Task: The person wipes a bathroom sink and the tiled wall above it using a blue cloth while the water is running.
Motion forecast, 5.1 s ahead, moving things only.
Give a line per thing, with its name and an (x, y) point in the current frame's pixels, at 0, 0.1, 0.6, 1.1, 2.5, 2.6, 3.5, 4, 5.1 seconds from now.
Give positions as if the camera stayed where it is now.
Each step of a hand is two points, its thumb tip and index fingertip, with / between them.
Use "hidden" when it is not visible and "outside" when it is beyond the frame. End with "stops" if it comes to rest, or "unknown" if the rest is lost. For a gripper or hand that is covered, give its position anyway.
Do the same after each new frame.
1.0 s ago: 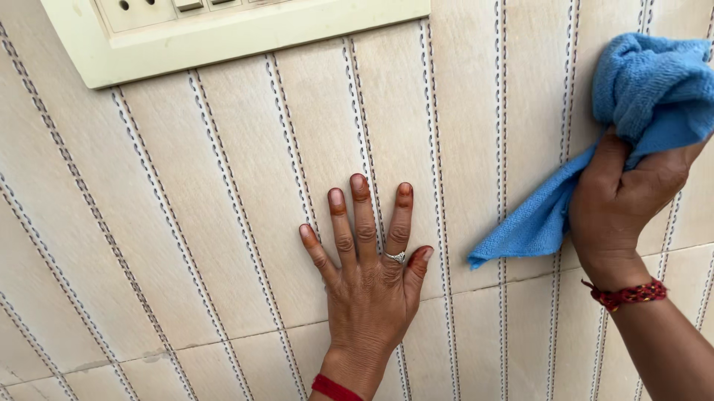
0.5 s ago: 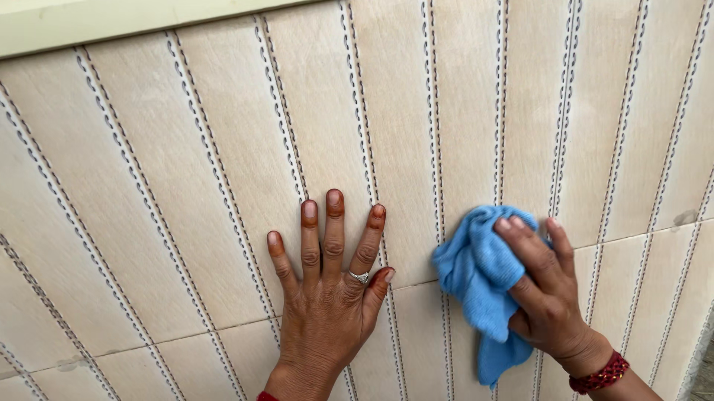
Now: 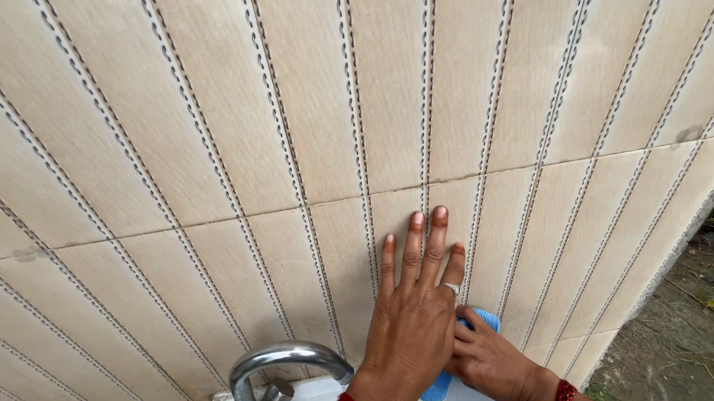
blue cloth: (469, 329) (506, 354) (428, 391) outside (430, 388) outside (454, 365) (445, 361) outside
left hand: (456, 296)/(452, 253) (475, 333)/(466, 312) (406, 375)/(418, 359) (408, 373)/(407, 372) (396, 368)/(408, 361) (396, 369)/(408, 366) (400, 368)/(408, 358) (395, 365)/(401, 372) (401, 360)/(405, 370)
right hand: (445, 366)/(430, 357) (460, 389)/(442, 368) outside/(426, 395) outside/(457, 396) (438, 390)/(440, 371) outside/(482, 400) (448, 363)/(459, 350) (443, 363)/(452, 346) outside/(497, 398)

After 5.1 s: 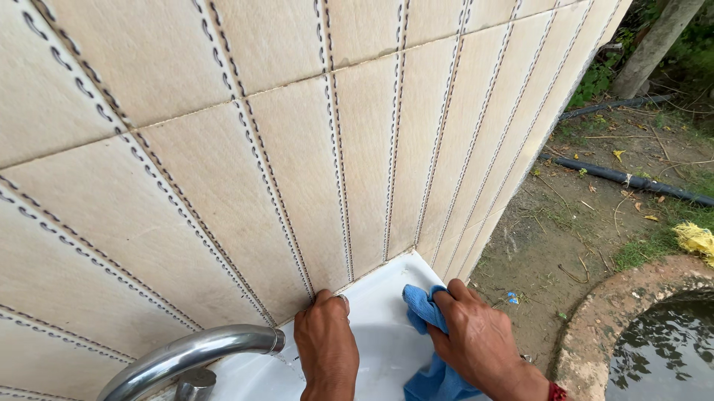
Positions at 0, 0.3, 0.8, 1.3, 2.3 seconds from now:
blue cloth: (427, 329) (405, 317) (373, 325) (380, 325) (408, 344)
left hand: (338, 309)/(345, 318) (336, 312)/(345, 312) (332, 315)/(342, 316) (332, 318)/(342, 313) (328, 321)/(338, 317)
right hand: (433, 329)/(439, 308) (406, 310)/(413, 296) (376, 329)/(379, 305) (381, 321)/(389, 301) (419, 348)/(407, 317)

